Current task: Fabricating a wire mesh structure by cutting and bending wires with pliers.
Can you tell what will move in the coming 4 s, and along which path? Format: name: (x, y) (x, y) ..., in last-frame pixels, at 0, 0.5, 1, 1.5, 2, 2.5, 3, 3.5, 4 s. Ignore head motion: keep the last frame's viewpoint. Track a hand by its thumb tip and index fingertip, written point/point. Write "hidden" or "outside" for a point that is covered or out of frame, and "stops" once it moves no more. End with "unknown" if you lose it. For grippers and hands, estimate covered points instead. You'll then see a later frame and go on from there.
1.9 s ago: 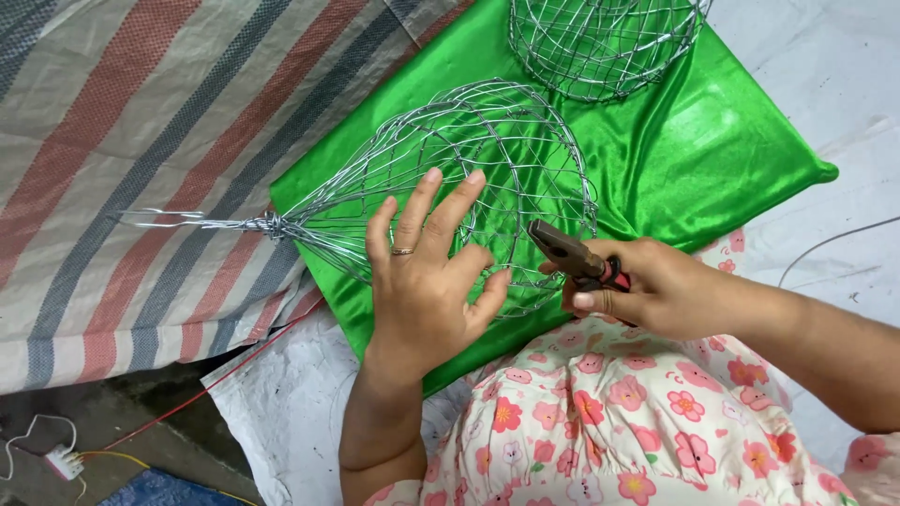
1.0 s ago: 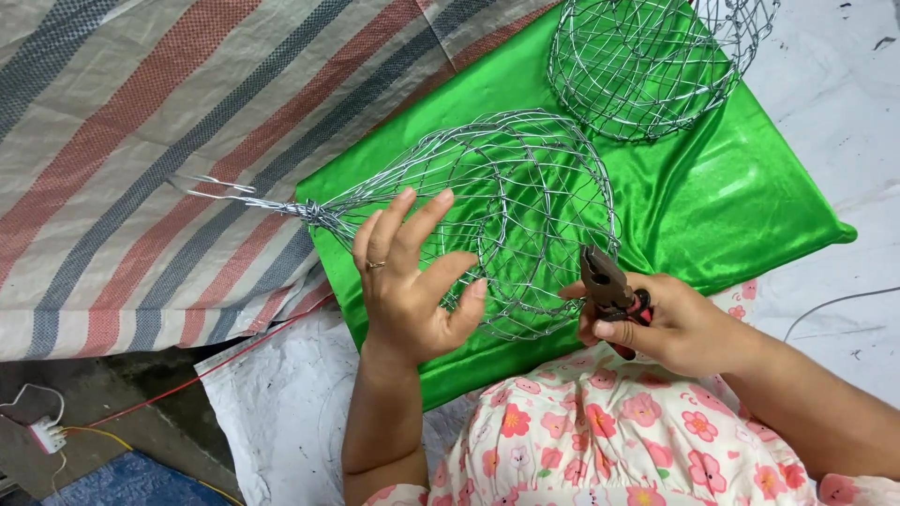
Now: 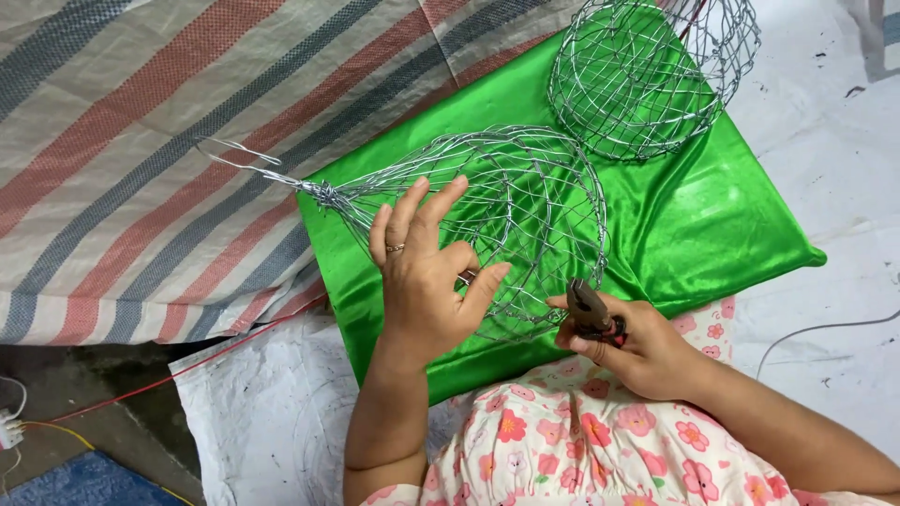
pliers with red and black handles: (596, 316) (604, 308) (600, 310) (598, 307) (602, 311) (664, 237) (646, 247) stops
left hand: (507, 266)/(476, 280) (492, 277)/(478, 284) (498, 271)/(478, 286) (509, 273)/(481, 285) (501, 270)/(478, 281) (488, 239)/(467, 256) (474, 229)/(460, 254) (513, 234)/(500, 249) (532, 247)/(510, 264)
right hand: (574, 348)/(550, 305) (586, 342)/(564, 301) (583, 343)/(563, 301) (578, 337)/(559, 297) (581, 338)/(562, 289) (658, 263)/(663, 219) (625, 263)/(633, 216) (529, 279)/(531, 250) (518, 294)/(525, 290)

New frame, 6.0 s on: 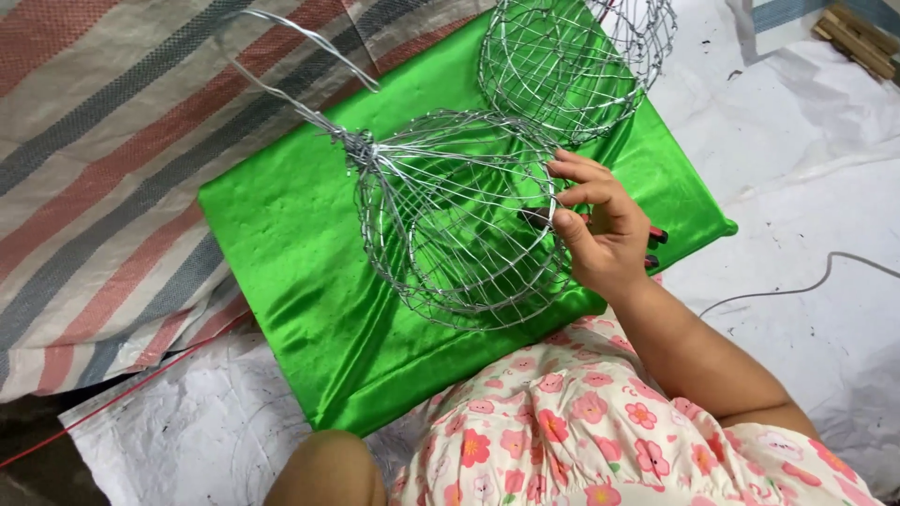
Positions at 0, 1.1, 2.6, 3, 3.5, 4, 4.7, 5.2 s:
teardrop wire mesh basket with hook: (453, 214) (438, 228) (452, 222) (453, 225) (452, 230) (453, 234) (450, 224) (435, 204)
left hand: outside (448, 310)/(419, 306) (481, 323)/(437, 316) (470, 313)/(433, 311) (464, 318)/(435, 313) (463, 318)/(439, 313) (490, 310)/(428, 299) (445, 291)/(356, 255)
right hand: (552, 208)/(558, 198) (530, 250)/(538, 240) (497, 325)/(515, 275) (510, 309)/(506, 270) (502, 319)/(508, 276) (494, 322)/(508, 277) (514, 315)/(560, 234) (495, 265)/(546, 185)

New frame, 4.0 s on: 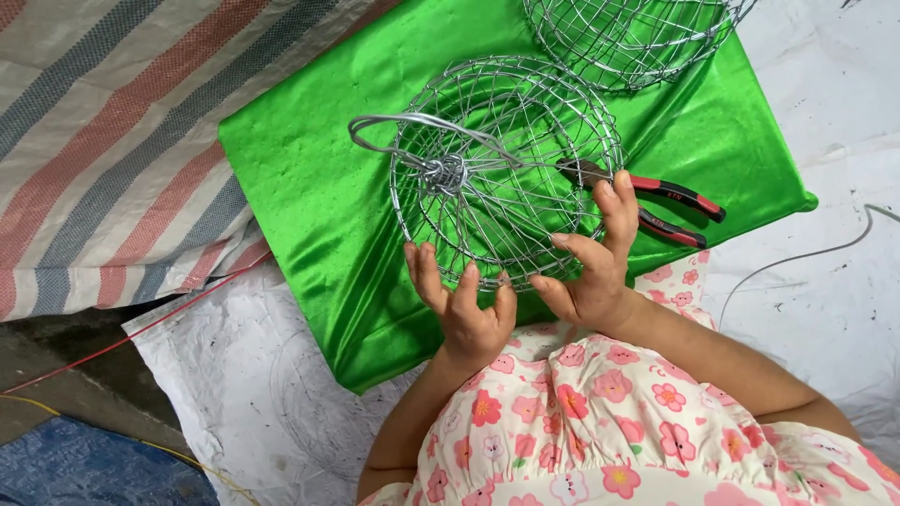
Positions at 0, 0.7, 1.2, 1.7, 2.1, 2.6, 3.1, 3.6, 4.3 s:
teardrop wire mesh basket with hook: (501, 174) (500, 162) (488, 136) (465, 129) (464, 127) (492, 129) (507, 123) (509, 127) (445, 129)
left hand: (500, 266)/(476, 259) (532, 262)/(468, 243) (488, 237)/(397, 186) (451, 230)/(376, 194) (449, 230)/(377, 194) (467, 230)/(394, 194) (498, 232)/(417, 200) (488, 229)/(413, 197) (419, 235)/(363, 208)
right hand: (535, 275)/(557, 228) (555, 270)/(623, 186) (544, 213)/(620, 125) (566, 186)/(558, 179) (588, 180)/(579, 167) (590, 200)/(567, 196) (608, 180)/(591, 180) (617, 196)/(589, 192) (660, 185)/(670, 155)

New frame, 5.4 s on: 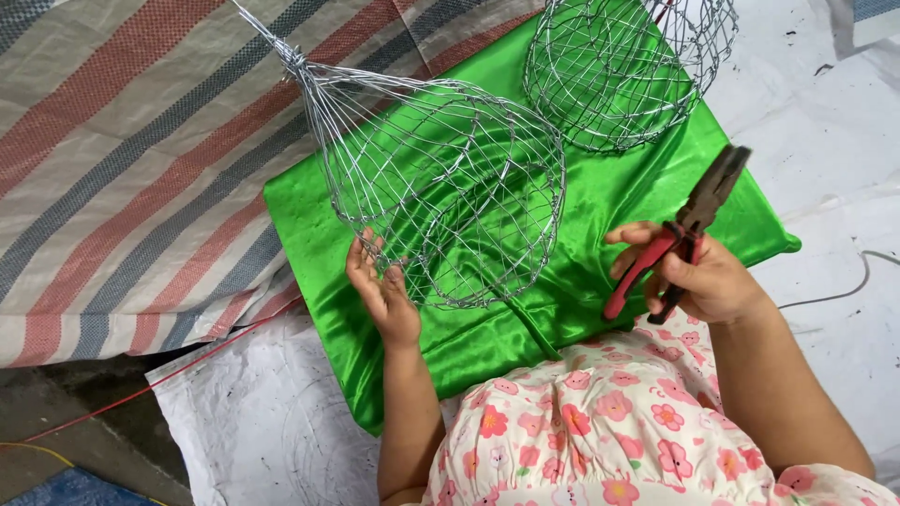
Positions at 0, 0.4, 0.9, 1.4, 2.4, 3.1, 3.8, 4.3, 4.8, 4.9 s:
teardrop wire mesh basket with hook: (439, 183) (438, 180) (446, 187) (449, 187) (457, 190) (452, 185) (448, 182) (447, 183) (447, 188) (451, 191)
pliers with red and black handles: (681, 236) (591, 299) (574, 288) (570, 284) (570, 288) (560, 294) (574, 281) (576, 276) (577, 289) (573, 283)
left hand: (391, 265)/(361, 238) (392, 263)/(357, 239) (414, 277)/(370, 255) (420, 283)/(373, 259) (429, 285)/(380, 261) (407, 276)/(373, 256) (401, 275)/(371, 252) (399, 279)/(372, 253) (405, 281)/(374, 257) (406, 282)/(374, 258)
right hand: (663, 267)/(630, 242) (586, 331)/(556, 300) (574, 327)/(545, 297) (567, 322)/(545, 307) (546, 328)/(547, 328) (559, 326)/(539, 319) (597, 325)/(557, 266) (603, 316)/(560, 270) (584, 319)/(560, 308) (578, 317)/(558, 308)

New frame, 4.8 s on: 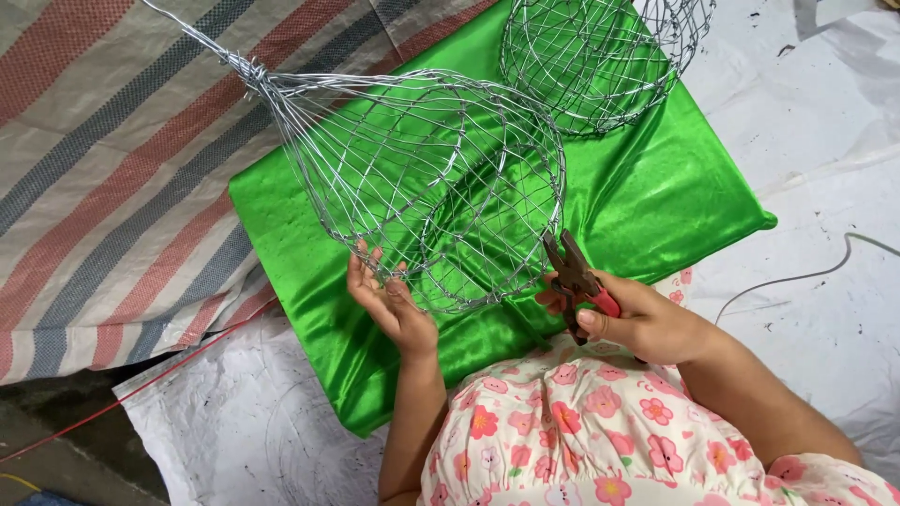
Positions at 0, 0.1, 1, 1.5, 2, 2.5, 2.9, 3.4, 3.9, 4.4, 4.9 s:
right hand: (576, 311)/(551, 301) (570, 309)/(549, 301) (567, 305)/(553, 307) (565, 309)/(550, 307) (567, 308)/(549, 302) (562, 307)/(547, 303) (561, 303)/(543, 300) (552, 306)/(543, 307) (558, 300)/(556, 312) (555, 311)/(558, 317) (561, 307)/(570, 317)

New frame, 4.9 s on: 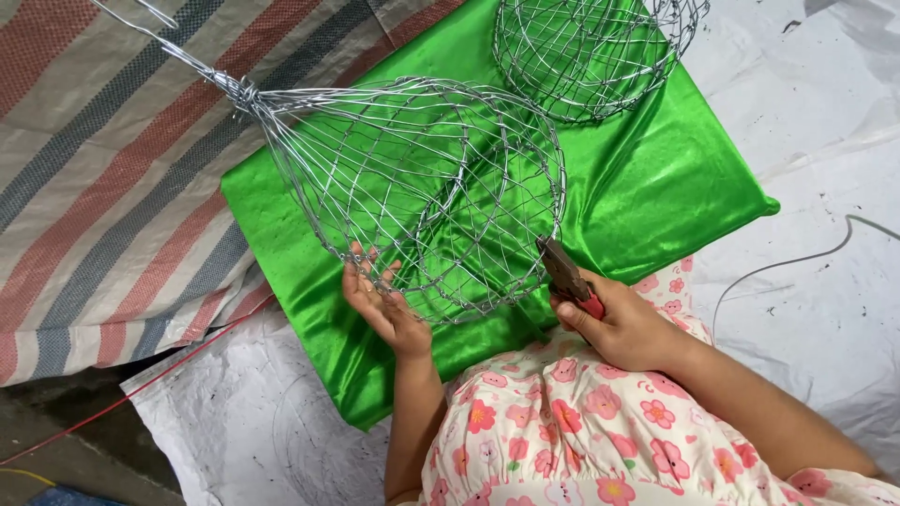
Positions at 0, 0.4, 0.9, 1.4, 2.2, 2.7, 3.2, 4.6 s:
teardrop wire mesh basket with hook: (425, 190) (425, 192) (430, 192) (446, 199) (411, 197) (416, 198) (426, 202) (424, 198)
pliers with red and black handles: (571, 281) (571, 282) (574, 282) (590, 302) (586, 283) (574, 277) (578, 286) (572, 266)
left hand: (384, 293)/(350, 261) (390, 295)/(351, 262) (396, 291)/(353, 260) (393, 293)/(356, 258) (366, 296)/(337, 261) (365, 295)/(336, 259) (369, 293)/(338, 255) (379, 297)/(342, 258)
right hand: (557, 308)/(566, 318) (563, 308)/(573, 321) (560, 310)/(567, 321) (592, 333)/(571, 318) (585, 318)/(575, 300) (575, 304)/(569, 277) (576, 308)/(571, 285) (559, 293)/(552, 295)

